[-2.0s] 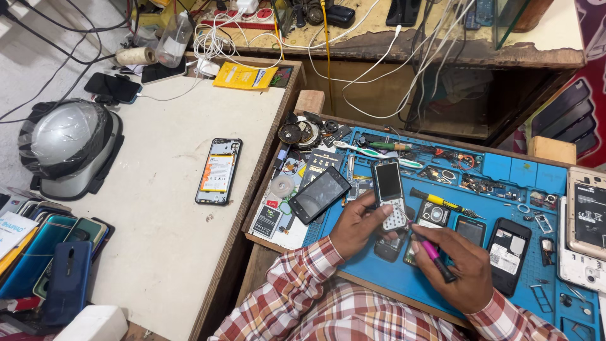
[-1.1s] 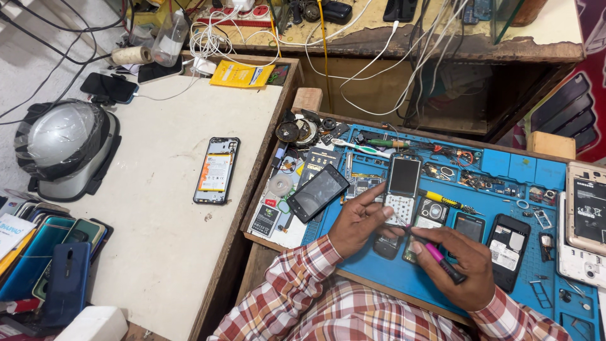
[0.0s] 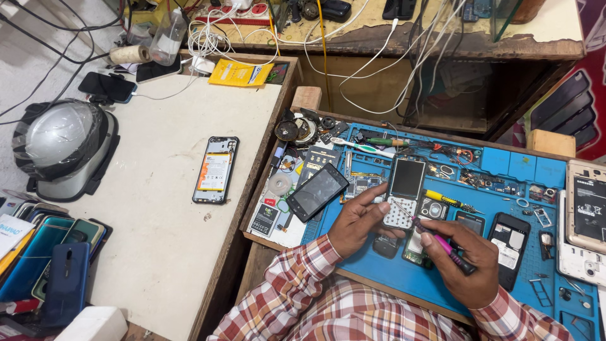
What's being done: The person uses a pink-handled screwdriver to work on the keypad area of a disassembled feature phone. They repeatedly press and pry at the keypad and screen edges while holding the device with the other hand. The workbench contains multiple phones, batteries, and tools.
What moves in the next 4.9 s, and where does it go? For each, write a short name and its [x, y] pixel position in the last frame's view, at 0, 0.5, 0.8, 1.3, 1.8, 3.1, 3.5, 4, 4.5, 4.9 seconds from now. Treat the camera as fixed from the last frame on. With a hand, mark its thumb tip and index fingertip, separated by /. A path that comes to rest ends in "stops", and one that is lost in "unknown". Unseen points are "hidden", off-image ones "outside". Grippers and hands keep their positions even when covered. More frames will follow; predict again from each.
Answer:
disassembled feature phone with white keypad: [404, 194] [404, 193] [404, 193] [402, 191] [402, 187] [400, 187] [398, 186] stops
left hand: [383, 206]/[390, 183] [383, 206]/[389, 183] [385, 206]/[390, 182] [383, 205]/[387, 181] [382, 201]/[391, 178] [379, 200]/[389, 179] [377, 197]/[387, 178] [375, 196]/[387, 177] stops

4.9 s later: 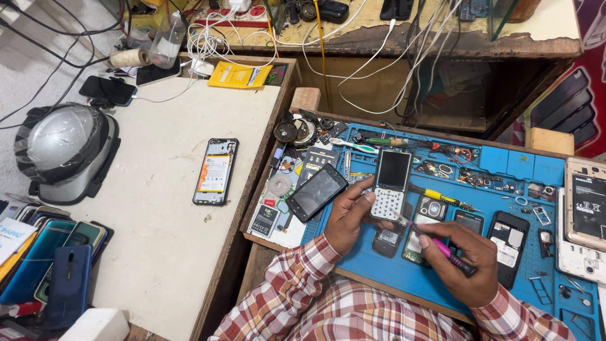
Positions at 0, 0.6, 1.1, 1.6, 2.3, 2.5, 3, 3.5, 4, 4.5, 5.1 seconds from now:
disassembled feature phone with white keypad: [391, 187] [389, 186] [387, 185] [381, 177] [383, 180] [390, 185] [388, 184] [386, 181] [383, 178] [391, 186] [395, 193]
left hand: [370, 196]/[380, 177] [372, 195]/[381, 178] [380, 203]/[379, 177] [378, 201]/[373, 175] [380, 203]/[373, 173] [384, 209]/[377, 176] [384, 209]/[376, 176] [381, 207]/[375, 175] [377, 203]/[372, 173] [380, 207]/[379, 178] [384, 210]/[384, 181]

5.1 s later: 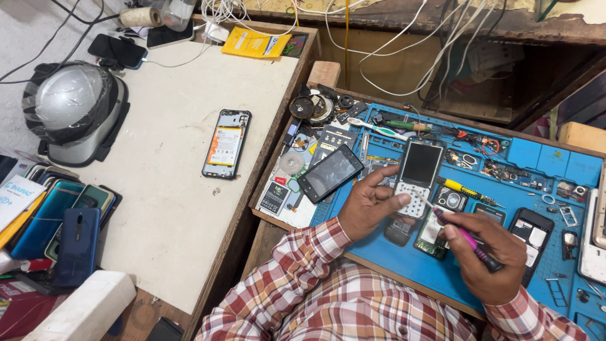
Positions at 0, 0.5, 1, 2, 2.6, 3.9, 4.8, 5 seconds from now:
disassembled feature phone with white keypad: [417, 180] [412, 174] [412, 175] [407, 160] [424, 171] [423, 170] [411, 160] [413, 161]
pink-handled screwdriver: [460, 232] [450, 239] [455, 233] [465, 227] [452, 232] [461, 228] [458, 239] [458, 239]
left hand: [404, 198]/[406, 167] [401, 193]/[402, 163] [400, 192]/[402, 163] [404, 194]/[391, 153] [411, 210]/[403, 161] [409, 211]/[402, 160] [405, 200]/[392, 153] [405, 201]/[394, 154]
right hand: [450, 229]/[448, 215] [439, 239]/[436, 225] [444, 235]/[444, 217] [450, 232]/[459, 210] [441, 234]/[446, 212] [449, 231]/[454, 210] [446, 238]/[447, 222] [445, 238]/[447, 221]

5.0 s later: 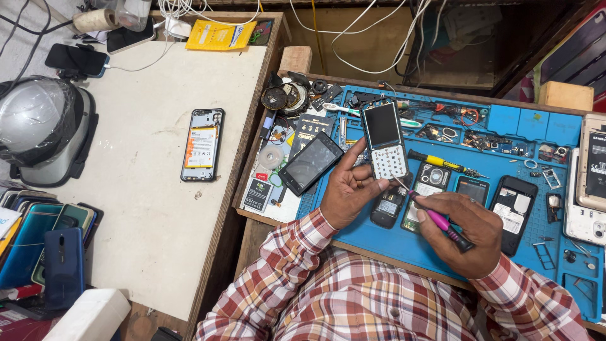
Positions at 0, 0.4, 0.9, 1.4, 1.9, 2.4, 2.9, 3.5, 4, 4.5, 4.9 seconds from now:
disassembled feature phone with white keypad: [385, 141] [401, 153] [396, 148] [400, 154] [398, 150] [391, 146] [391, 146] [392, 147] [388, 144] [378, 138] [380, 137]
pink-handled screwdriver: [435, 215] [440, 209] [438, 212] [439, 209] [432, 211] [439, 205] [439, 206] [442, 205] [441, 207] [436, 210] [443, 217]
left hand: [382, 183]/[366, 136] [390, 196]/[383, 145] [386, 191]/[375, 141] [389, 196]/[380, 145] [388, 195]/[376, 143] [384, 190]/[369, 141] [385, 190]/[371, 142] [385, 190]/[371, 142] [382, 187]/[369, 139] [379, 178]/[360, 132] [379, 178]/[366, 135]
right hand: [422, 215]/[422, 199] [427, 209]/[430, 190] [426, 211]/[428, 195] [426, 210]/[429, 191] [421, 211]/[422, 193] [426, 204]/[429, 188] [427, 206]/[430, 188] [430, 204]/[433, 186] [428, 205]/[430, 192] [424, 209]/[424, 195] [429, 212]/[430, 199]

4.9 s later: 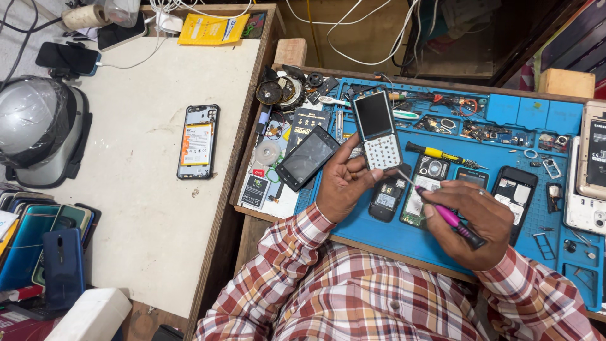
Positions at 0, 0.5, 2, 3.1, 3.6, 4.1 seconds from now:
disassembled feature phone with white keypad: [377, 130] [397, 145] [380, 132] [396, 147] [396, 147] [389, 139]
pink-handled screwdriver: [442, 211] [436, 203] [430, 212] [434, 205] [433, 205] [432, 211]
left hand: [377, 173]/[363, 129] [386, 187]/[380, 140] [378, 175]/[365, 130] [386, 187]/[380, 142] [386, 187]/[379, 141] [383, 181]/[374, 138]
right hand: [428, 206]/[428, 193] [423, 202]/[426, 185] [417, 210]/[416, 196] [421, 204]/[423, 187] [423, 203]/[423, 189] [422, 210]/[421, 199]

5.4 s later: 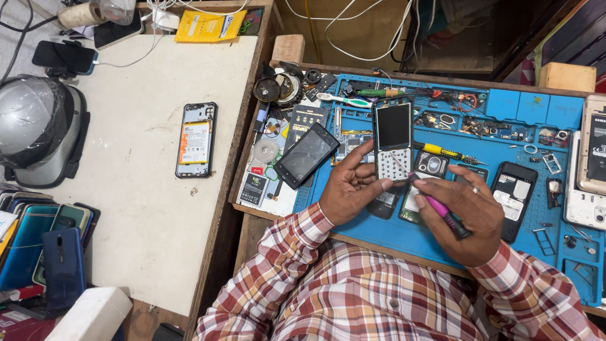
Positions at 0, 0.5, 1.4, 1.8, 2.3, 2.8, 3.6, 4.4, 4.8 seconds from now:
disassembled feature phone with white keypad: [393, 142] [386, 135] [386, 136] [386, 136] [380, 132] [375, 128] [386, 135] [394, 142] [386, 134]
left hand: [384, 183]/[376, 138] [382, 179]/[373, 132] [381, 180]/[372, 135] [382, 179]/[371, 135] [378, 173]/[366, 130] [375, 169]/[361, 127] [381, 176]/[371, 132] [383, 184]/[375, 137] [381, 177]/[369, 134]
right hand: [421, 201]/[421, 184] [430, 193]/[433, 178] [426, 197]/[427, 183] [424, 197]/[427, 185] [423, 201]/[423, 188] [421, 201]/[421, 192] [428, 201]/[429, 189] [422, 201]/[423, 189] [418, 204]/[419, 195]

